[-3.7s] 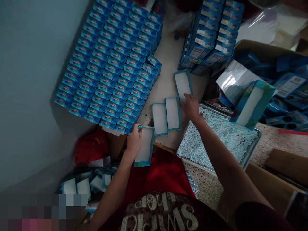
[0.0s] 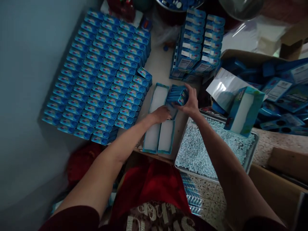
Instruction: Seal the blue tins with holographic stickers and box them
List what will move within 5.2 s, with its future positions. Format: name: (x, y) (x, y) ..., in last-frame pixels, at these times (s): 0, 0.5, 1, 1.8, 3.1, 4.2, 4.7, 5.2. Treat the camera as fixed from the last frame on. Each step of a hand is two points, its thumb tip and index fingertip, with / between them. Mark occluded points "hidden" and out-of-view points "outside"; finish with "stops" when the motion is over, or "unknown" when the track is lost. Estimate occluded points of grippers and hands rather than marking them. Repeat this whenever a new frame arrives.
bunch of blue tins: hidden hidden (129, 116) (171, 118) (174, 107) stops
bunch of blue tins: hidden hidden hidden hidden (133, 101) (136, 102) (150, 117) (166, 134)
left hand: (167, 118)/(167, 118) (166, 119)/(170, 122) (139, 95)/(142, 87) (154, 107)/(156, 100) (171, 98)/(168, 96) (124, 122)/(126, 119) (143, 123)/(145, 119) (163, 153)/(165, 151)

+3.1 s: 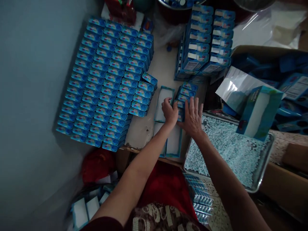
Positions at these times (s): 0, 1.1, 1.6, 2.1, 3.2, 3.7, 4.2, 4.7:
bunch of blue tins: (140, 106) (143, 106) (157, 121) (175, 139) (178, 133) stops
bunch of blue tins: (146, 86) (146, 86) (146, 86) (146, 86) hidden (163, 169) (173, 155) (173, 152)
left hand: (178, 101)/(175, 99) (132, 128)/(134, 125) (150, 128)/(152, 123) (172, 156)/(174, 154) (161, 166)/(163, 165) (152, 161)/(155, 156) (163, 155)/(166, 138) (164, 139)/(166, 128)
right hand: (180, 116)/(185, 101) (138, 115)/(135, 100) unknown

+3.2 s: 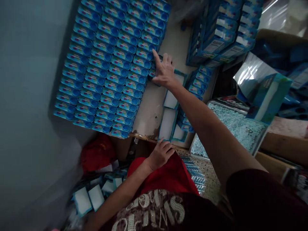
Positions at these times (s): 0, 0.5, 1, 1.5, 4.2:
bunch of blue tins: hidden (179, 153) (184, 141) stops
left hand: (171, 151)/(173, 150) (161, 147)/(163, 143) (171, 142)/(174, 125) (174, 126)/(176, 115) (162, 104)/(160, 97)

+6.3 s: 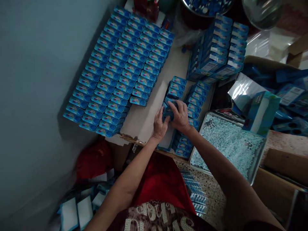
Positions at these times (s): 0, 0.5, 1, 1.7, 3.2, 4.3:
teal display tray: (166, 137) (166, 137) (166, 137) hidden (145, 127) hidden
bunch of blue tins: (141, 96) (141, 96) (139, 97) (140, 97) (145, 117) (145, 117)
bunch of blue tins: (148, 77) (148, 77) (148, 77) (148, 77) (148, 82) (140, 140)
left hand: (169, 115)/(164, 106) (167, 108)/(164, 103) (141, 134)/(139, 130) unknown
right hand: (169, 115)/(169, 101) (168, 110)/(169, 96) (132, 107)/(134, 92) (140, 105)/(135, 84) (142, 89)/(143, 71) (141, 146)/(137, 135)

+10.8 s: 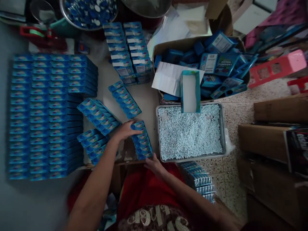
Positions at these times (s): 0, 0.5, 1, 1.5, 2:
holographic sticker sheet: (171, 80) (172, 80) (163, 105) (152, 132) (151, 150)
empty teal carton with white interior: (191, 92) (186, 93) (226, 72) (178, 77) (178, 77)
left hand: (143, 133)/(141, 123) (172, 76)/(169, 68) unknown

